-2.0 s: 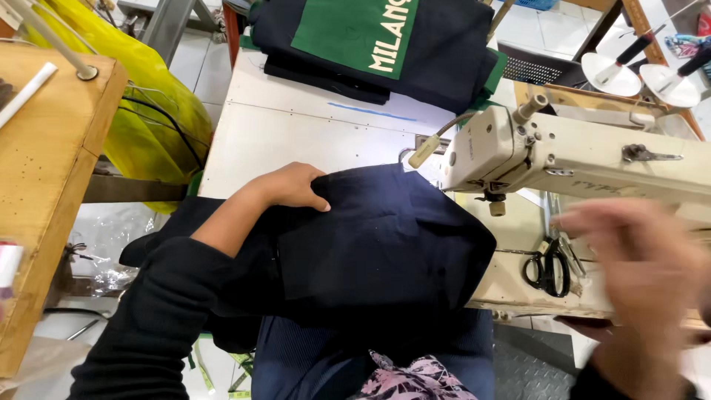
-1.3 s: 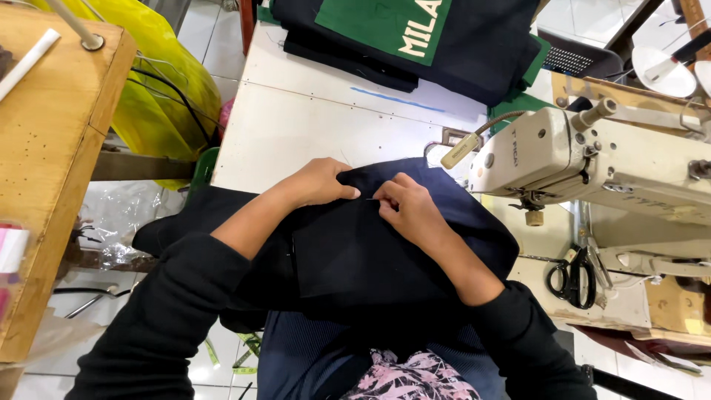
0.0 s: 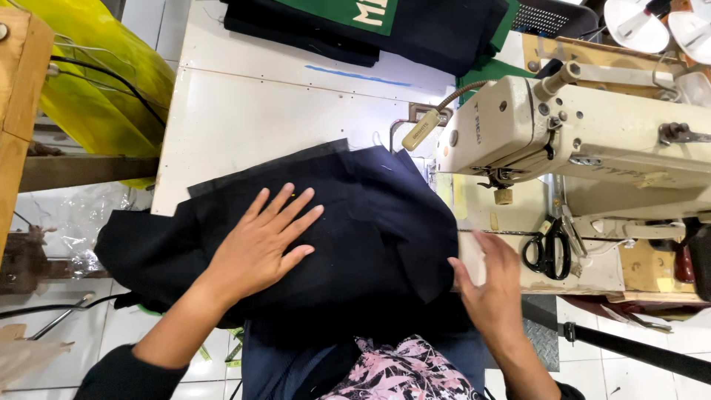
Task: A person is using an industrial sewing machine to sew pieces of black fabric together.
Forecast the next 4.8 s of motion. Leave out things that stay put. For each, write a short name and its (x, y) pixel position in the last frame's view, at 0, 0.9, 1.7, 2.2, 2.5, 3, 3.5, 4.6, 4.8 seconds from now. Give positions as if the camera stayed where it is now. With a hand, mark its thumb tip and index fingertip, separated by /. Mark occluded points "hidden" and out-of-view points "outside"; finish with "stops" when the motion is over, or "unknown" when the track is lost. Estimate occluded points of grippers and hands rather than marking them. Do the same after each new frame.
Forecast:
black fabric garment piece with green trim: (306, 239) (335, 231) (349, 236) (355, 238) (356, 238) (316, 264) (220, 352) (216, 352) (310, 267)
left hand: (314, 251)/(325, 208) (379, 192)/(389, 163) (385, 229)/(390, 189) (391, 223)/(400, 184) (365, 224)/(367, 190) (290, 202)/(260, 128) (166, 319)/(192, 252) (276, 175)/(269, 158) (384, 173)/(374, 174)
right hand: (452, 262)/(464, 234) (445, 208)/(435, 184) (515, 278)/(495, 246) (480, 274)/(478, 254) (402, 243)/(421, 220) (334, 256)/(344, 248) (263, 351)/(269, 340) outside/(325, 359) (422, 273)/(422, 270)

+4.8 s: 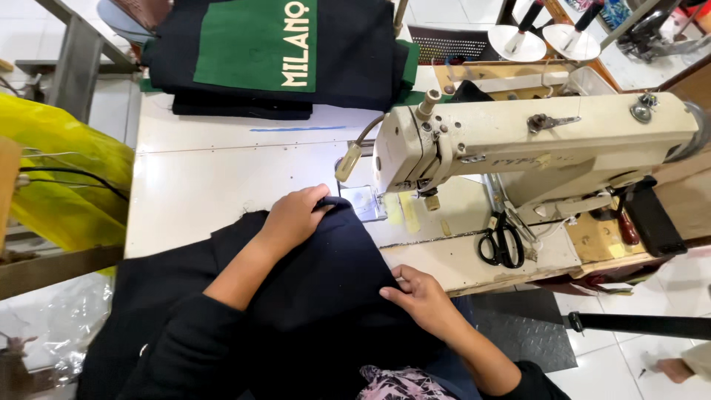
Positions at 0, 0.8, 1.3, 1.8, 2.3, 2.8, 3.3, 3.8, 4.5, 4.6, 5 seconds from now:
black fabric garment piece with green trim: (278, 306) (274, 285) (274, 284) (275, 285) (276, 284) (273, 287) (271, 288) (270, 288) (269, 277) (268, 282) (265, 293)
left hand: (330, 206)/(322, 208) (330, 212)/(327, 215) (328, 212)/(327, 215) (328, 210)/(327, 215) (330, 211)/(328, 215) (329, 215)/(327, 217) (328, 219)/(327, 220) (330, 218)/(327, 220) (320, 209)/(325, 209) (317, 207)/(321, 208) (312, 213)/(311, 208)
right hand: (384, 288)/(384, 286) (401, 227)/(391, 226) (421, 215)/(427, 209) (420, 228)/(425, 216) (409, 245)/(414, 227) (398, 252)/(402, 228) (377, 194)/(379, 187) (386, 226)/(379, 216) (329, 193)/(318, 166) (354, 232)/(342, 205) (367, 288)/(369, 279)

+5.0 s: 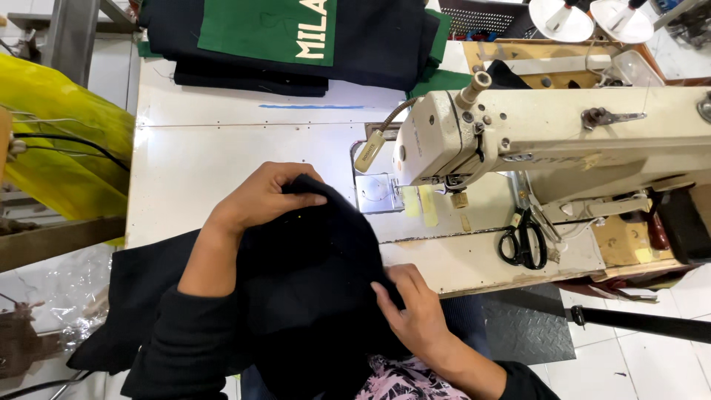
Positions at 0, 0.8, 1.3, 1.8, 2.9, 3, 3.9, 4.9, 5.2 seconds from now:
black fabric garment piece with green trim: (272, 289) (304, 271) (313, 272) (319, 277) (317, 271) (317, 270) (314, 279) (322, 283) (316, 282)
left hand: (325, 204)/(324, 200) (350, 189)/(343, 175) (366, 242)/(377, 214) (351, 209)/(360, 203) (362, 203)/(358, 212) (363, 205)/(363, 211) (365, 209)/(389, 203) (372, 224)/(375, 226) (370, 228)/(375, 228)
right hand: (379, 286)/(382, 277) (393, 259)/(402, 247) (401, 257)/(408, 242) (396, 258)/(396, 240) (397, 262)/(412, 227) (401, 258)/(402, 238) (390, 268)/(391, 262) (408, 253)/(411, 239) (424, 244)/(429, 245)

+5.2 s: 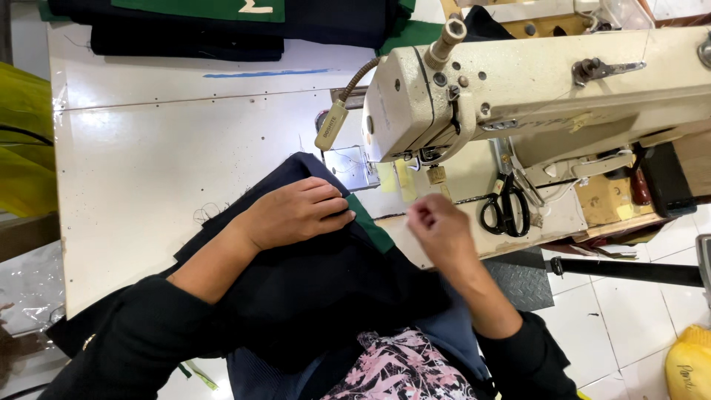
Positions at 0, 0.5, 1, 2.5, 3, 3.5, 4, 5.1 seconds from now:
left hand: (339, 214)/(344, 213) (339, 232)/(342, 222) (335, 212)/(347, 187) (340, 191)/(340, 193) (340, 207)/(341, 201) (332, 212)/(336, 208) (340, 222)/(354, 193) (348, 259)/(356, 234)
right hand: (401, 223)/(406, 223) (370, 219)/(377, 217) (368, 247)/(373, 216) (348, 212)/(354, 212) (349, 219)/(360, 215) (362, 247)/(359, 242) (371, 266)/(383, 242) (401, 319)/(402, 304)

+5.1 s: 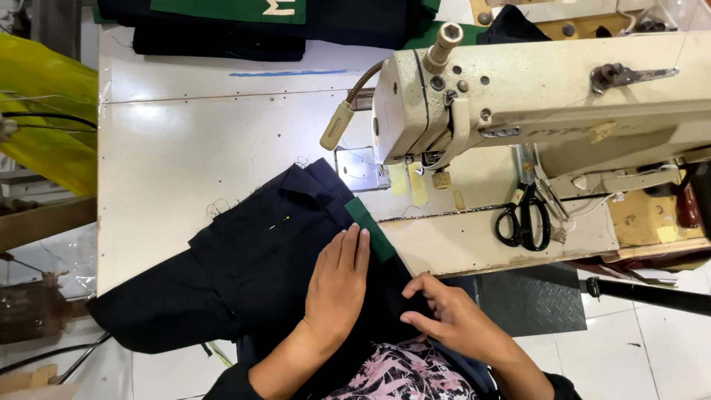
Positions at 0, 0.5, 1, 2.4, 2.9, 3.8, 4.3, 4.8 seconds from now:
black fabric garment piece with green trim: (278, 272) (278, 307) (273, 301) (252, 317) hidden (328, 303) (340, 304) (335, 302)
left hand: (353, 253)/(362, 230) (421, 338)/(388, 287) (378, 287)/(373, 289) (323, 329)/(322, 320) unknown
right hand: (401, 319)/(404, 304) (392, 339)/(392, 312) (393, 350)/(376, 313) (348, 240)/(338, 248) unknown

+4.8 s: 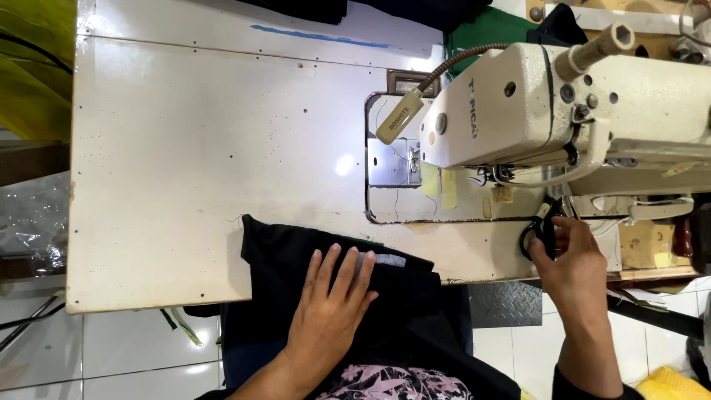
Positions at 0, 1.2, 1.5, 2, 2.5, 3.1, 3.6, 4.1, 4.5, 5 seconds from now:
black-handled tailor scissors: (549, 211) (491, 277) (478, 280) (462, 281) (458, 282) (456, 283) (459, 284) (446, 283) (440, 283) (504, 282)
left hand: (378, 292)/(373, 256) (373, 308)/(373, 269) (374, 306)/(373, 269) (374, 308)/(373, 272) (373, 306)/(374, 276) (372, 306)/(374, 278) (372, 301)/(374, 275) (367, 301)/(373, 277) (355, 296)/(373, 276) (374, 319)/(364, 276)
right hand: (538, 239)/(557, 217) (526, 316)/(526, 290) (507, 318)/(508, 296) (485, 337)/(503, 295) (477, 343)/(490, 296) (475, 341)/(495, 299) (476, 331)/(504, 300) (461, 341)/(486, 301) (453, 332)/(478, 302) (515, 342)/(538, 318)

